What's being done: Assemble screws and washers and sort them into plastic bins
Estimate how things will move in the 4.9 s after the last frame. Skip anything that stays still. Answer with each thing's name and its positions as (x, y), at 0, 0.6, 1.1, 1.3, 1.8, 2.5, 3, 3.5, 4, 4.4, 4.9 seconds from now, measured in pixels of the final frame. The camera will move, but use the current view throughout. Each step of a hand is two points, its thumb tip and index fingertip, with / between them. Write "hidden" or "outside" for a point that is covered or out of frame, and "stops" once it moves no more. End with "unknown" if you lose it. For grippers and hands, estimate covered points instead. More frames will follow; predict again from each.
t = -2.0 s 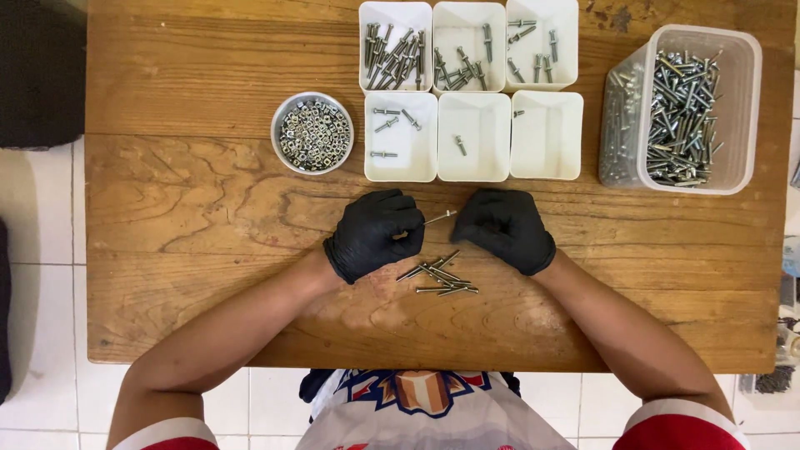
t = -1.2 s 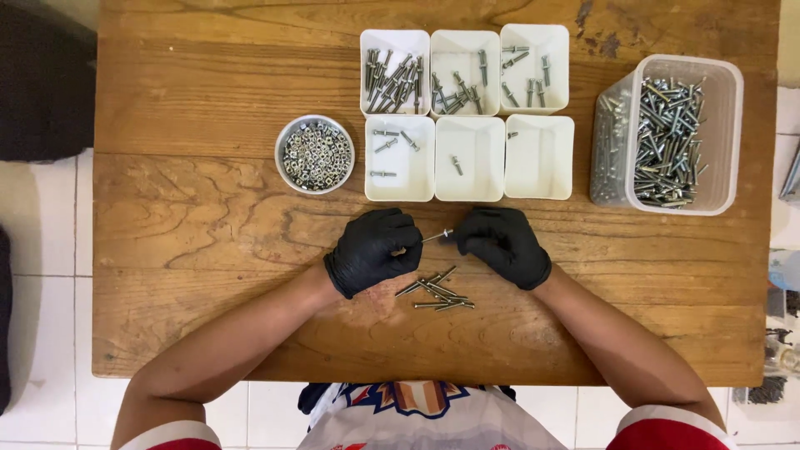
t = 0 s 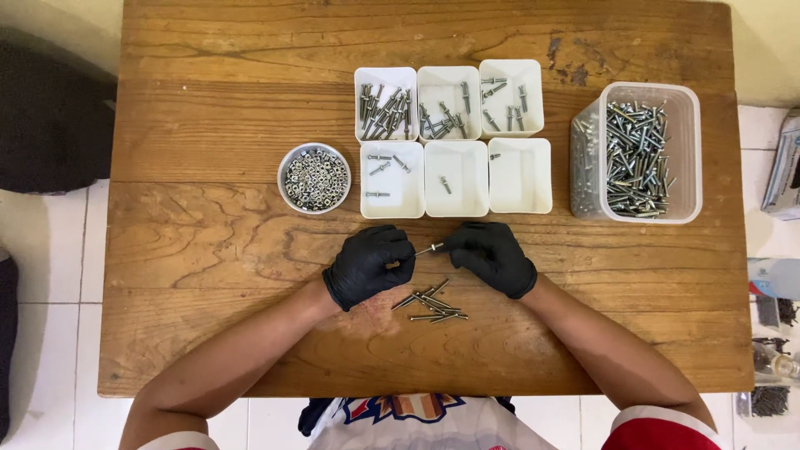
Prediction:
right hand: (448, 249)/(443, 252) (448, 251)/(446, 264) (445, 256)/(446, 262) (446, 251)/(439, 253) (445, 253)/(438, 258) (439, 255)/(435, 255) (443, 254)/(435, 251) (440, 255)/(438, 253) (440, 258)/(436, 257) (434, 263)/(431, 254) (433, 266)/(435, 264)

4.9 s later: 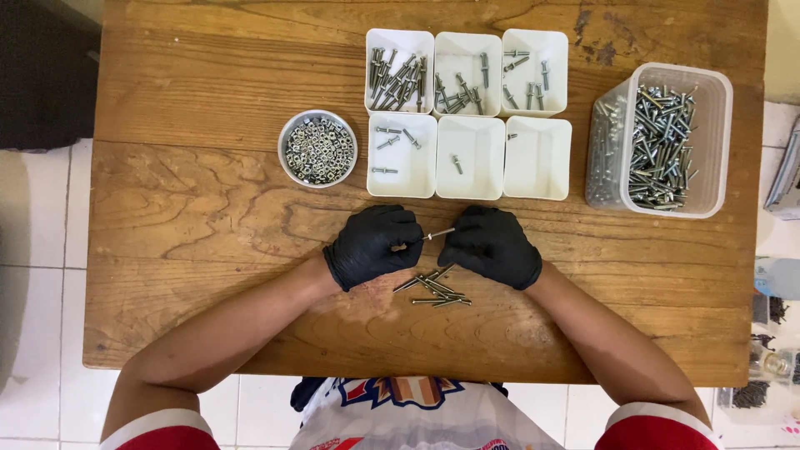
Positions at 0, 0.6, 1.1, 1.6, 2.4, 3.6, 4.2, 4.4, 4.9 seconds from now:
screw with nut: (438, 234) (437, 235) (447, 235) (457, 235) (451, 237) (448, 233) stops
screw with nut: hidden hidden hidden hidden hidden (440, 234) (465, 83) (456, 75) (456, 75)
left hand: (424, 239)/(417, 242) (426, 241)/(415, 246) (443, 261)/(436, 240) (500, 132)/(486, 131) (521, 73)/(537, 60) (442, 238)/(449, 229) (457, 63)/(470, 53) (430, 41)/(437, 37) (438, 68)/(448, 52)
right hand: (442, 250)/(444, 248) (445, 245)/(442, 229) (441, 251)/(445, 226) (455, 240)/(447, 220) (450, 242)/(441, 227) (445, 236)/(452, 220) (449, 236)/(442, 222) stops

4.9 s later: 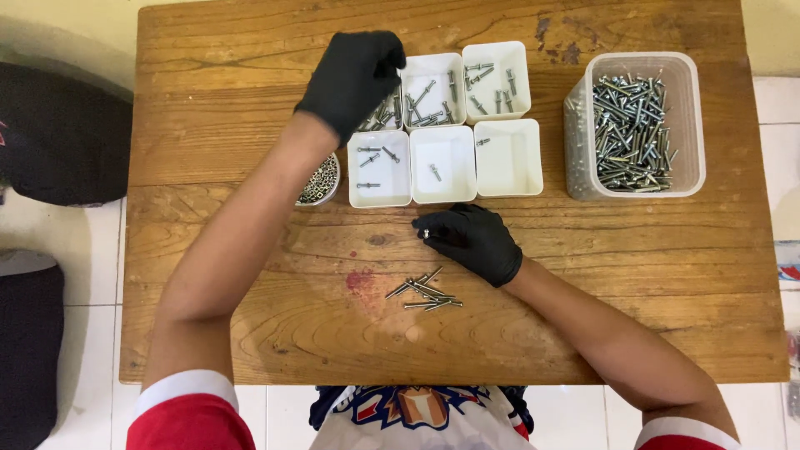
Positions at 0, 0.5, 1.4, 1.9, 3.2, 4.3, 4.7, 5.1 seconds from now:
screw with nut: (426, 233) (425, 237) (404, 218) hidden hidden hidden hidden hidden
long silver screw: hidden hidden hidden hidden hidden (405, 249) (381, 241) (381, 241)
left hand: (396, 88)/(402, 74) (413, 240)/(415, 234) (404, 221)/(406, 199) (378, 93)/(386, 55) (400, 270)/(406, 248) (394, 244)/(395, 240) (380, 237)/(380, 237) (382, 238)/(381, 236)
right hand: (423, 239)/(419, 223) (427, 238)/(431, 228) (422, 240)/(426, 221) (428, 238)/(425, 231) (440, 274)/(435, 264) (416, 252)/(416, 233) (418, 271)/(413, 257) (398, 305)/(375, 296)

